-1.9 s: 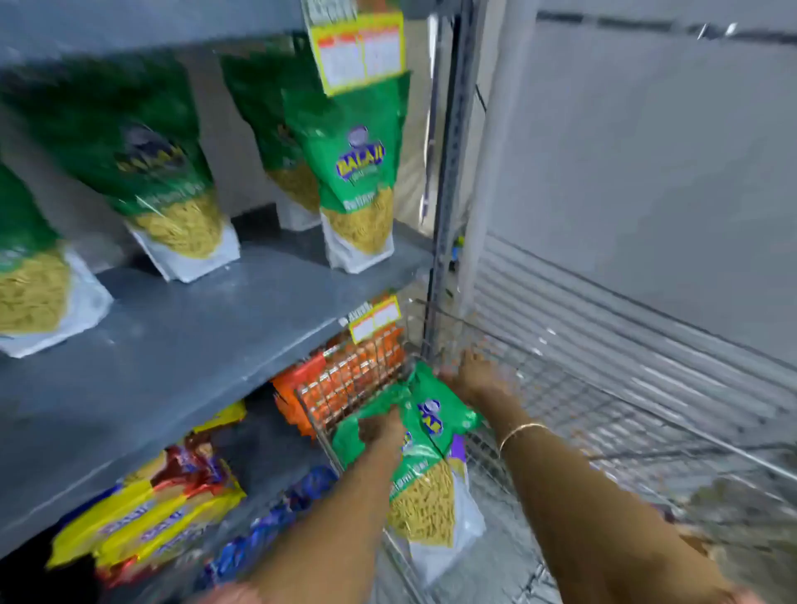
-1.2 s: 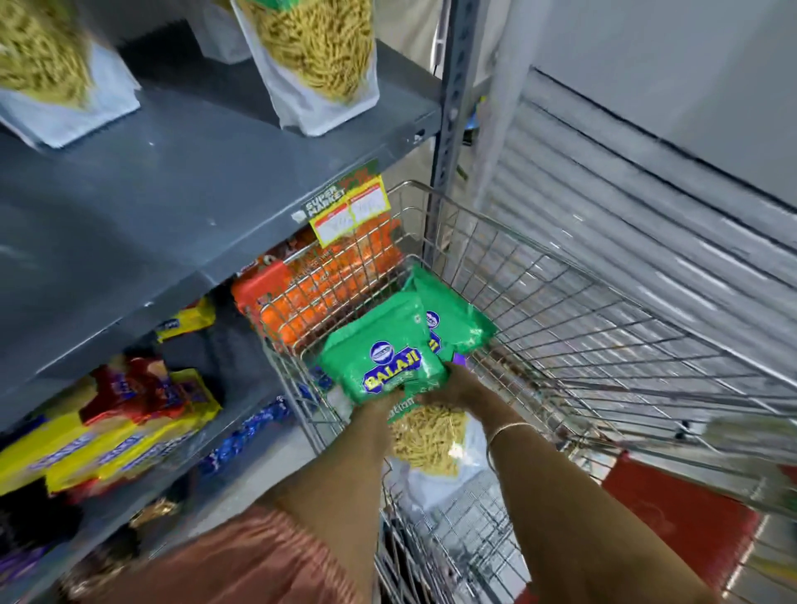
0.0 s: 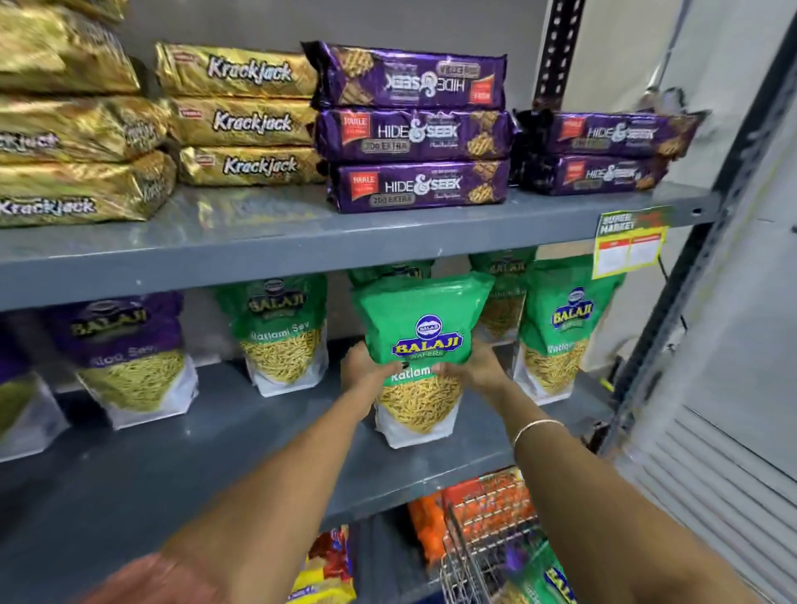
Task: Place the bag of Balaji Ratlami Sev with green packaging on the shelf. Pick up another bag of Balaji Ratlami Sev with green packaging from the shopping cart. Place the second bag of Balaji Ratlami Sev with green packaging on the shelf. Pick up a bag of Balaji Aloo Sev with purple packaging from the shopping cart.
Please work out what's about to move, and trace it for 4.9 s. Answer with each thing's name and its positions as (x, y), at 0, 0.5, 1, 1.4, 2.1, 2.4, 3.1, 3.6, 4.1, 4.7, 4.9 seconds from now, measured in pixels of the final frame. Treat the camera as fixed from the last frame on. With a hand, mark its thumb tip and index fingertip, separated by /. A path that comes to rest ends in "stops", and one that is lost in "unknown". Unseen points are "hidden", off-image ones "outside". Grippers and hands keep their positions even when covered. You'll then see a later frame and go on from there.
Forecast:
green Balaji Ratlami Sev bag: (543, 585) (543, 585) outside outside (552, 513) (429, 435) (286, 385) (289, 396) stops
purple Balaji Aloo Sev bag: outside outside outside outside outside outside outside outside outside outside (620, 557)
left hand: (405, 366)/(384, 354) (493, 458)/(475, 434) (530, 589)/(512, 568) outside/(530, 592) (521, 543)/(507, 500) (369, 456)/(373, 418) (249, 414)/(202, 403) (531, 564)/(528, 563) outside outside/(573, 594) (615, 566)/(592, 540)
right hand: (433, 376)/(438, 347) (546, 455)/(554, 439) outside outside (580, 547)/(566, 503) (431, 450)/(426, 423) (299, 422)/(326, 382) (565, 575)/(570, 577) outside outside (634, 580)/(637, 555)

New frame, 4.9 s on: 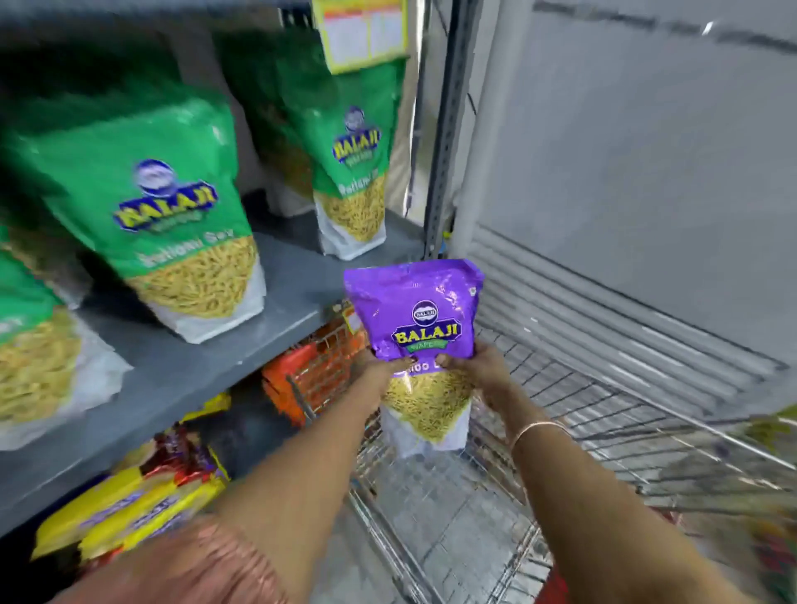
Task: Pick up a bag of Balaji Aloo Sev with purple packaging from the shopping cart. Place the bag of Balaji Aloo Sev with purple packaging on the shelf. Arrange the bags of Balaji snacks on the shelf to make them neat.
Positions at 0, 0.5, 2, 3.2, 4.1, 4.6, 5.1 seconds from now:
green Balaji Ratlami Sev bag: (168, 222) (168, 222) (168, 222) (168, 222) (219, 227) (217, 220) (217, 220)
green Balaji Ratlami Sev bag: (31, 349) (31, 349) (31, 349) outside outside outside (1, 312)
purple Balaji Aloo Sev bag: (422, 357) (106, 386) outside outside stops
left hand: (422, 366)/(406, 354) (71, 398)/(60, 363) outside (44, 412)/outside (243, 311)/(206, 302) (138, 396)/(83, 390) (73, 408)/(7, 399)
right hand: (438, 370)/(441, 353) (124, 388)/(130, 356) outside (103, 397)/(131, 354) (267, 300)/(276, 269) (209, 348)/(226, 339) (95, 391)/(138, 337)

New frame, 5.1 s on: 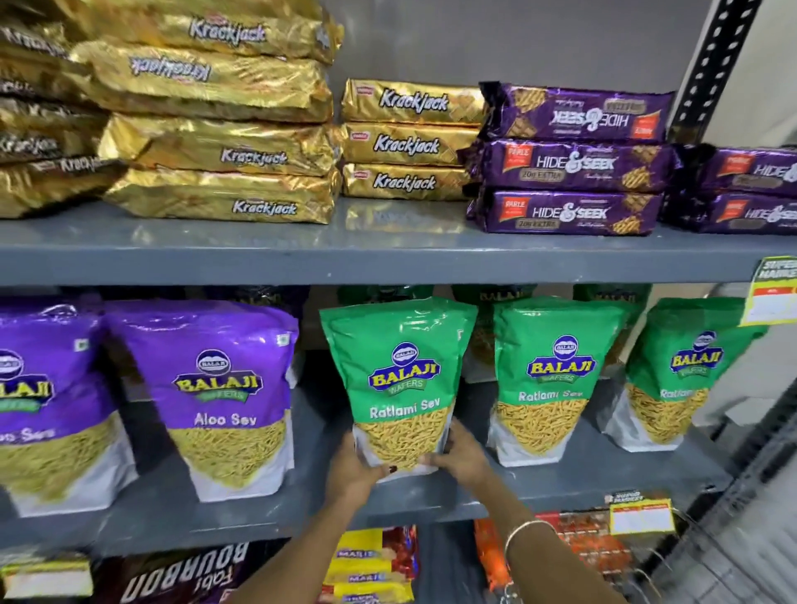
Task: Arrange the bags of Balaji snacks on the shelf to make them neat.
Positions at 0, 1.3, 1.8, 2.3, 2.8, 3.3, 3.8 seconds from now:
purple Balaji Aloo Sev bag: (220, 399) (240, 397) (233, 396) (243, 395) (223, 395) stops
left hand: (393, 466)/(361, 434) (227, 488)/(205, 439) (220, 484)/(190, 436) (231, 483)/(201, 433) (311, 484)/(294, 455) (383, 465)/(361, 454) (486, 484)/(471, 454)
right hand: (412, 463)/(434, 429) (253, 481)/(283, 449) (244, 481)/(263, 446) (254, 480)/(272, 451) (352, 469)/(368, 484) (407, 463)/(435, 450) (546, 451)/(570, 453)

